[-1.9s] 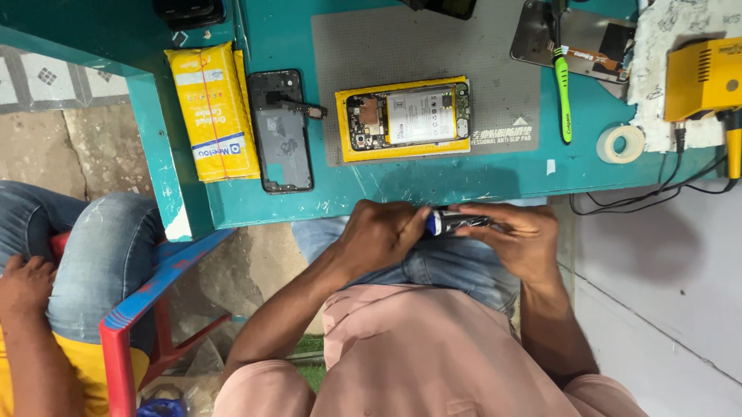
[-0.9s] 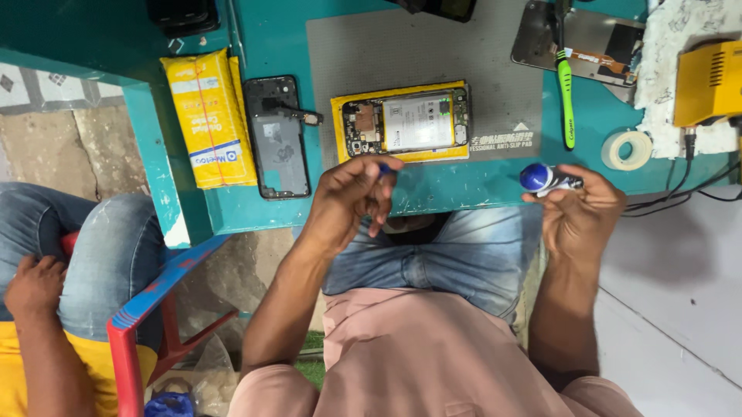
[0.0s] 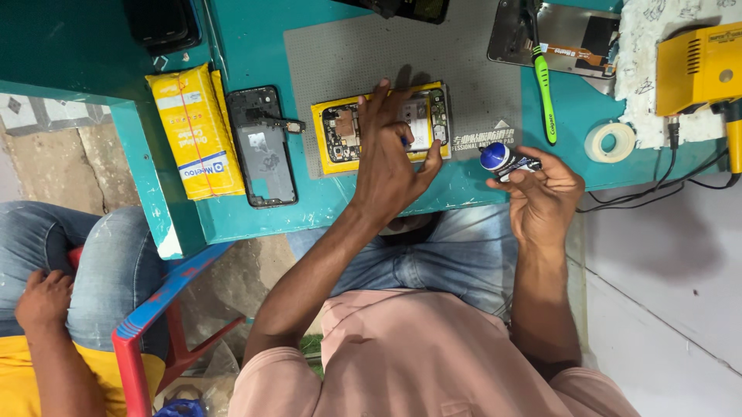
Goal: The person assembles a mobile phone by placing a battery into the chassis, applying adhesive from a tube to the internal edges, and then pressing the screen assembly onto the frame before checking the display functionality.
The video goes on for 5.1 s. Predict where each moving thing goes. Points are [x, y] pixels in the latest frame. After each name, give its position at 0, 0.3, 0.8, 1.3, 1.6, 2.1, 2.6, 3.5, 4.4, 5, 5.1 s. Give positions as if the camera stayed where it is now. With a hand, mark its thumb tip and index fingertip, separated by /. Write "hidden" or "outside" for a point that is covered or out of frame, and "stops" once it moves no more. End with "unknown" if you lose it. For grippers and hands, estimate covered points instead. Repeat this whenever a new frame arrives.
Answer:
black glue tube with blue nozzle: [509, 161] [498, 147] [499, 147] [499, 149] [500, 150] [482, 149] [429, 141] [420, 141] [416, 148] [418, 150] [427, 146]
small blue glue cap: [396, 150] [406, 142] [409, 125] [413, 123] [408, 137] [389, 121] [371, 114] [373, 111] stops
white phone battery with yellow edges: [415, 123] [415, 123] [414, 130] [413, 132] [410, 137] [396, 133] [385, 130] stops
left hand: [435, 143]/[408, 135] [431, 142]/[407, 133] [412, 156]/[407, 123] [412, 155]/[413, 121] [413, 157]/[412, 135] [406, 157]/[389, 125] [403, 156]/[374, 121] [403, 152]/[376, 118] stops
right hand: [513, 167]/[518, 147] [504, 157]/[509, 136] [505, 156]/[509, 136] [506, 158]/[510, 136] [506, 158]/[510, 137] [489, 156]/[495, 135] [426, 150]/[429, 126] [418, 144]/[414, 127] [431, 145]/[418, 135] [437, 145]/[425, 133] [445, 140]/[434, 126]

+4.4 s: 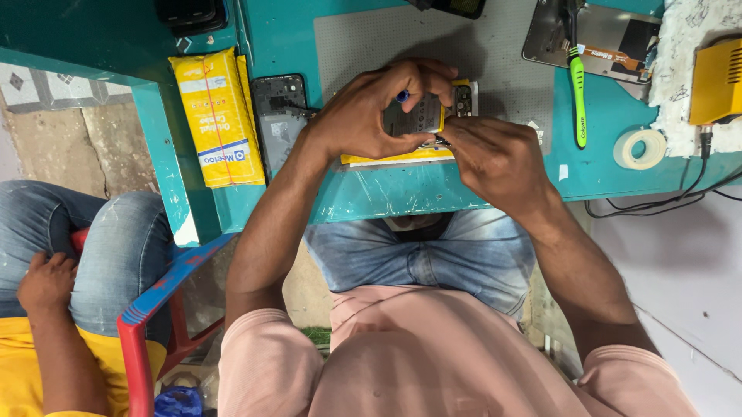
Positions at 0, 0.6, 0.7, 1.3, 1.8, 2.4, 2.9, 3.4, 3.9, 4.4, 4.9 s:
black glue tube with blue nozzle: [442, 139] [444, 141] [453, 138] [454, 140] [468, 135] [475, 131] [472, 133] [481, 115] [451, 103] [445, 104] [441, 105]
small blue glue cap: [402, 96] [402, 95] [402, 95] [404, 96] [403, 95] [402, 96] [401, 95] [385, 98] [376, 89] stops
left hand: [432, 141]/[406, 103] [432, 140]/[406, 105] [431, 140]/[405, 105] [432, 140]/[406, 104] [433, 142]/[405, 105] [430, 140]/[404, 105] [431, 140]/[403, 104] [425, 142]/[392, 104] [424, 135]/[388, 98] stops
right hand: [456, 136]/[445, 126] [463, 138]/[452, 124] [471, 133]/[462, 118] [480, 135]/[465, 125] [493, 135]/[484, 119] [502, 132]/[490, 114] [507, 132]/[487, 124] [488, 113]/[492, 94] [470, 102]/[455, 84] [450, 105]/[447, 86] [457, 105]/[448, 88]

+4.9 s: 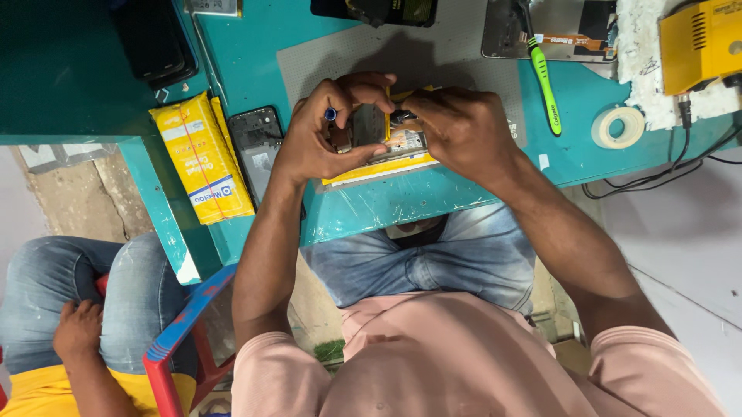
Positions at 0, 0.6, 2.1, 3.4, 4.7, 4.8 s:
black glue tube with blue nozzle: [403, 117] [413, 111] [436, 108] [544, 84] [496, 97] [496, 97]
small blue glue cap: [330, 115] [332, 114] [348, 117] [395, 133] [343, 110] [349, 108]
white phone battery with yellow edges: [369, 125] [370, 126] [376, 129] [400, 136] [389, 132] [391, 133]
left hand: [388, 149]/[342, 119] [389, 150]/[344, 120] [395, 152]/[358, 123] [403, 156]/[406, 130] [368, 123]/[344, 109] [378, 120]/[360, 104]
right hand: [420, 114]/[406, 100] [436, 106]/[419, 93] [466, 104]/[449, 91] [553, 86]/[553, 65] [435, 146]/[445, 112] [417, 159]/[423, 124]

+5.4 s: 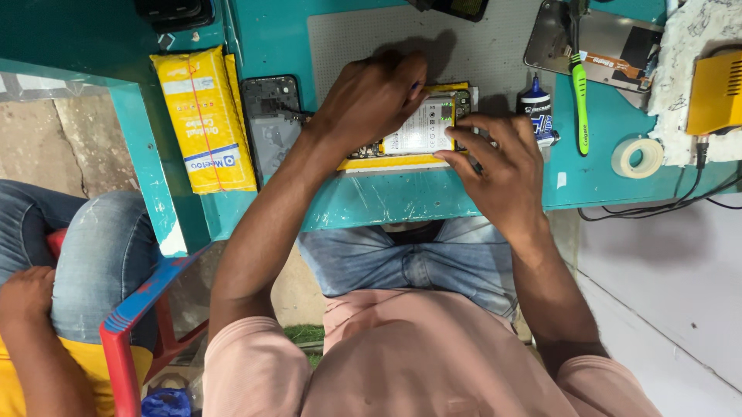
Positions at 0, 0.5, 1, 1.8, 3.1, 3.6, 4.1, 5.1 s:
left hand: [419, 92]/[407, 84] [419, 106]/[404, 84] [414, 142]/[396, 92] [411, 138]/[397, 89] [405, 129]/[397, 93] [399, 119]/[398, 83] [397, 124]/[393, 88] [394, 123]/[391, 85]
right hand: [439, 156]/[452, 132] [442, 142]/[456, 124] [444, 136]/[457, 121] [424, 160]/[446, 130] [442, 111]/[456, 98] [431, 114]/[440, 79] [415, 121]/[437, 76] [422, 111]/[431, 77]

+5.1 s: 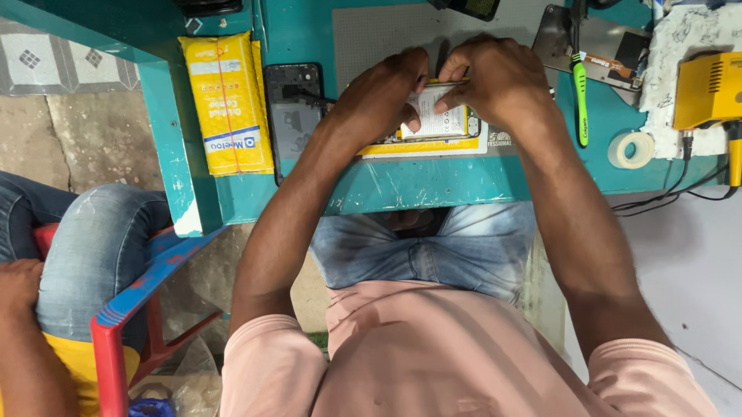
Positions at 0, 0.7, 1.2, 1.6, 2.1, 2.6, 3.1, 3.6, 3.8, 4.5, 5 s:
black glue tube with blue nozzle: [551, 98] [551, 98] [551, 98] [551, 98] [551, 98] [551, 98] [551, 98] [547, 115] [549, 116] [541, 123] [569, 162]
small blue glue cap: hidden hidden hidden hidden [419, 77] [416, 82] [426, 78] [438, 73] [450, 112] [516, 145] [523, 174]
left hand: [412, 119]/[414, 82] [410, 114]/[414, 81] [411, 113]/[415, 81] [412, 122]/[414, 82] [414, 122]/[415, 80] [413, 127]/[415, 88] [414, 125]/[416, 84] [468, 91]/[446, 82] [474, 116]/[466, 129] [521, 150]/[526, 121] [530, 179]/[542, 166]
right hand: [439, 108]/[448, 78] [445, 119]/[447, 74] [448, 131]/[449, 77] [435, 117]/[452, 80] [424, 106]/[446, 81] [419, 99]/[446, 84] [420, 100]/[441, 88] [530, 153]/[544, 128] [547, 155]/[542, 140] [539, 141]/[554, 129] [567, 173]/[584, 147]

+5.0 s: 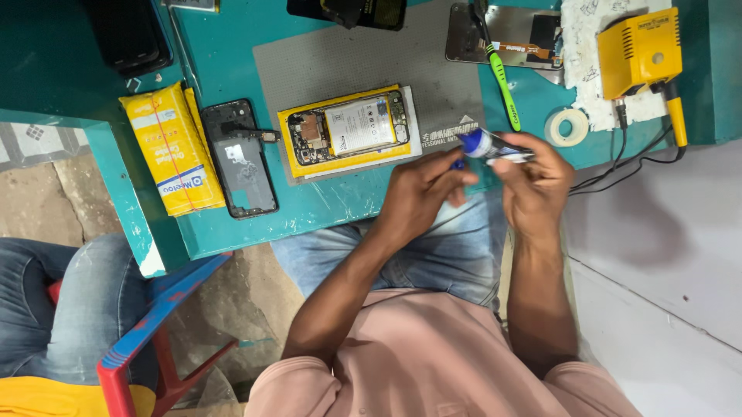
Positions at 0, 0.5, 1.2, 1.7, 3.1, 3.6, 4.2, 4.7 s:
black glue tube with blue nozzle: [496, 147] [470, 208] [446, 222] [452, 224] [455, 229] [455, 232] [457, 233] [463, 239]
small blue glue cap: [458, 166] [369, 219] [354, 238] [355, 238] [356, 243] [358, 242] [360, 246] [355, 253]
left hand: [464, 170]/[476, 155] [377, 222]/[379, 201] [361, 240]/[365, 222] [364, 240]/[368, 225] [364, 244]/[368, 228] [365, 243]/[371, 227] [372, 248]/[373, 232] [373, 257]/[367, 237]
right hand: [498, 158]/[510, 129] [470, 226]/[477, 194] [444, 237]/[448, 207] [447, 238]/[455, 212] [445, 239]/[455, 212] [445, 244]/[455, 216] [448, 244]/[458, 216] [452, 251]/[466, 226]

